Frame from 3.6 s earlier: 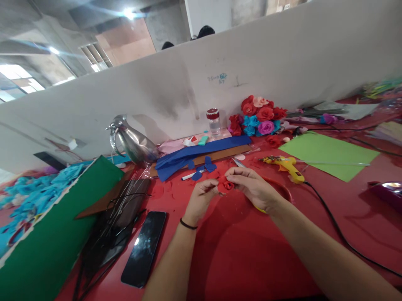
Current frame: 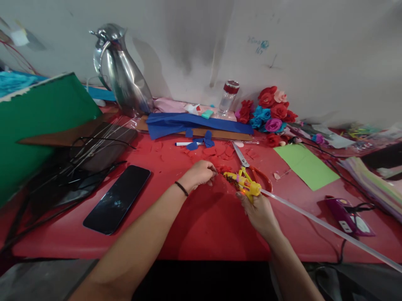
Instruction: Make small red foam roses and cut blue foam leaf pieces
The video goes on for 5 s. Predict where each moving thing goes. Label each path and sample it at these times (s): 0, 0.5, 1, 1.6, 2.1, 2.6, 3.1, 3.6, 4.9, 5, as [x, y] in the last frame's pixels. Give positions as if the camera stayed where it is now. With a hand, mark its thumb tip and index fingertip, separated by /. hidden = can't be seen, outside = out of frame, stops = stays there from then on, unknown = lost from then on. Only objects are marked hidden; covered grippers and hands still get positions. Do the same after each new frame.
small red foam rose: [222, 171] [221, 171] [221, 172] [219, 173] [220, 172] [221, 172] [220, 157] [216, 137] [216, 140] [214, 140]
yellow hot glue gun: [245, 182] [252, 183] [245, 181] [242, 179] [241, 186] [243, 194] [279, 178] [283, 167] [290, 172] [290, 172]
left hand: [214, 176]/[217, 176] [213, 173]/[216, 176] [213, 177]/[217, 179] [214, 178]/[218, 180] [212, 180]/[215, 182] [213, 179]/[216, 180] [213, 165]/[216, 166] [213, 151]/[208, 151] [218, 151]/[211, 152] [217, 152]/[210, 153]
right hand: [237, 192]/[234, 183] [242, 190]/[241, 194] [238, 188]/[233, 181] [234, 186]/[232, 178] [234, 192]/[231, 184] [236, 201]/[239, 205] [271, 180]/[272, 197] [278, 161]/[276, 164] [215, 153]/[213, 155] [212, 155]/[210, 157]

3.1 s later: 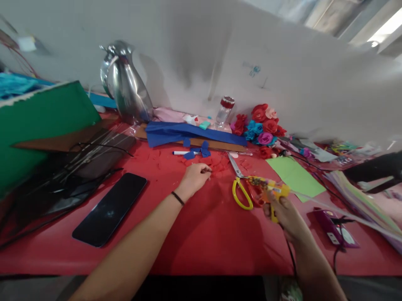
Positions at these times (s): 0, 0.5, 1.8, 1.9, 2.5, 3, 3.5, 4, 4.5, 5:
small red foam rose: [217, 167] [214, 149] [213, 151] [211, 151] [212, 153] [213, 153] [215, 152] [218, 154] [220, 156] [221, 157]
yellow hot glue gun: [271, 190] [273, 179] [277, 184] stops
left hand: [209, 175]/[213, 176] [211, 162]/[205, 161] [216, 162]/[208, 162] [214, 163]/[207, 164] [214, 160]/[211, 164] [213, 159]/[210, 162] [217, 161]/[215, 162] [220, 160]/[216, 165] [220, 162]/[217, 168] [221, 162]/[221, 169]
right hand: [264, 191]/[266, 208] [270, 173]/[269, 176] [212, 164]/[210, 165] [209, 166]/[207, 167] [209, 168]/[207, 173] [208, 168]/[207, 172] [209, 167]/[209, 172] [223, 163]/[219, 164] stops

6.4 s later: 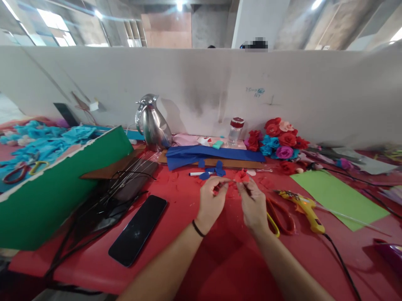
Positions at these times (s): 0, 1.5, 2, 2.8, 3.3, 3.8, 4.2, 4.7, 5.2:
small red foam rose: [241, 178] [232, 179] [221, 172] [234, 181] [235, 182] [232, 184] [232, 187] [239, 194] [241, 195]
left hand: [227, 184]/[232, 184] [229, 184]/[226, 183] [227, 177]/[226, 183] [234, 185]/[233, 195] [236, 186]/[236, 194] [231, 184]/[233, 189] [228, 185]/[233, 187] [232, 190]/[235, 195] [233, 191]/[236, 195]
right hand: [237, 183]/[235, 188] [236, 187]/[230, 189] [235, 188]/[230, 184] [239, 185]/[240, 188] [241, 183]/[241, 187] [242, 184]/[240, 191] [241, 186]/[240, 190] [242, 181]/[240, 195] [241, 183]/[241, 193]

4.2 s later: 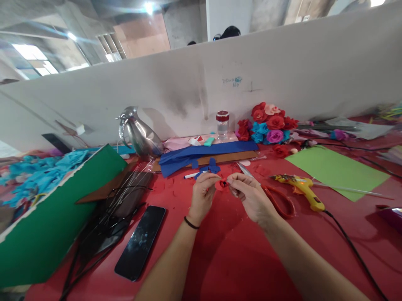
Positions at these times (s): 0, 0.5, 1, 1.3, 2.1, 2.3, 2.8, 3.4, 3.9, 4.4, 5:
small red foam rose: [222, 184] [230, 190] [232, 190] [221, 184] [217, 175] [217, 174] [223, 178] [220, 179] stops
left hand: [219, 182]/[225, 184] [223, 186]/[228, 191] [224, 187]/[229, 190] [220, 183]/[226, 186] [220, 183]/[219, 183] [221, 184]/[219, 186] [214, 179]/[217, 184] [212, 180]/[214, 186] [216, 180]/[215, 187] [209, 181]/[211, 185] [210, 181]/[213, 185]
right hand: [229, 181]/[230, 185] [229, 176]/[231, 190] [227, 179]/[231, 189] [234, 171]/[233, 178] [219, 186]/[220, 181] [218, 186]/[218, 184] [225, 182]/[223, 189] [223, 184]/[228, 196] [224, 184]/[230, 197] [221, 185]/[228, 196] [222, 188]/[229, 199]

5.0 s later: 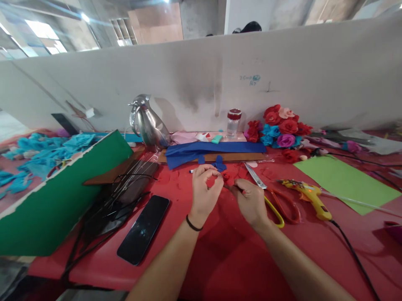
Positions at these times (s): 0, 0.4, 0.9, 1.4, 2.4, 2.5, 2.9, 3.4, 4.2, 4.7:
left hand: [219, 177]/[222, 182] [217, 175]/[217, 183] [218, 180]/[218, 180] [221, 178]/[222, 182] [220, 174]/[222, 179] [223, 177]/[223, 183] [227, 177]/[227, 178] [236, 187]/[236, 180] [231, 177]/[232, 175] [226, 179]/[229, 180]
right hand: [229, 185]/[236, 197] [228, 185]/[238, 198] [228, 186]/[234, 197] [227, 186]/[236, 196] [229, 186]/[231, 194] [228, 188]/[229, 196] [229, 185]/[228, 191] [233, 182]/[232, 189] [232, 186]/[227, 183] [233, 182]/[233, 188]

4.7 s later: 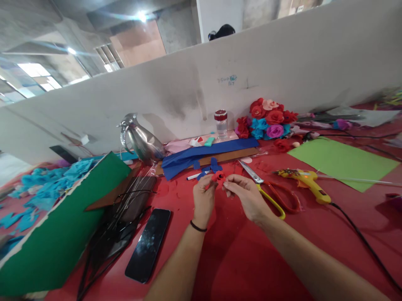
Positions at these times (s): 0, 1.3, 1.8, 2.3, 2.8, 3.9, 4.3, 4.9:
right hand: [224, 183]/[226, 189] [227, 179]/[228, 182] [225, 187]/[221, 181] [231, 184]/[226, 179] [230, 184]/[225, 181] [232, 179]/[230, 183] [232, 179]/[229, 184] [225, 186]/[221, 181]

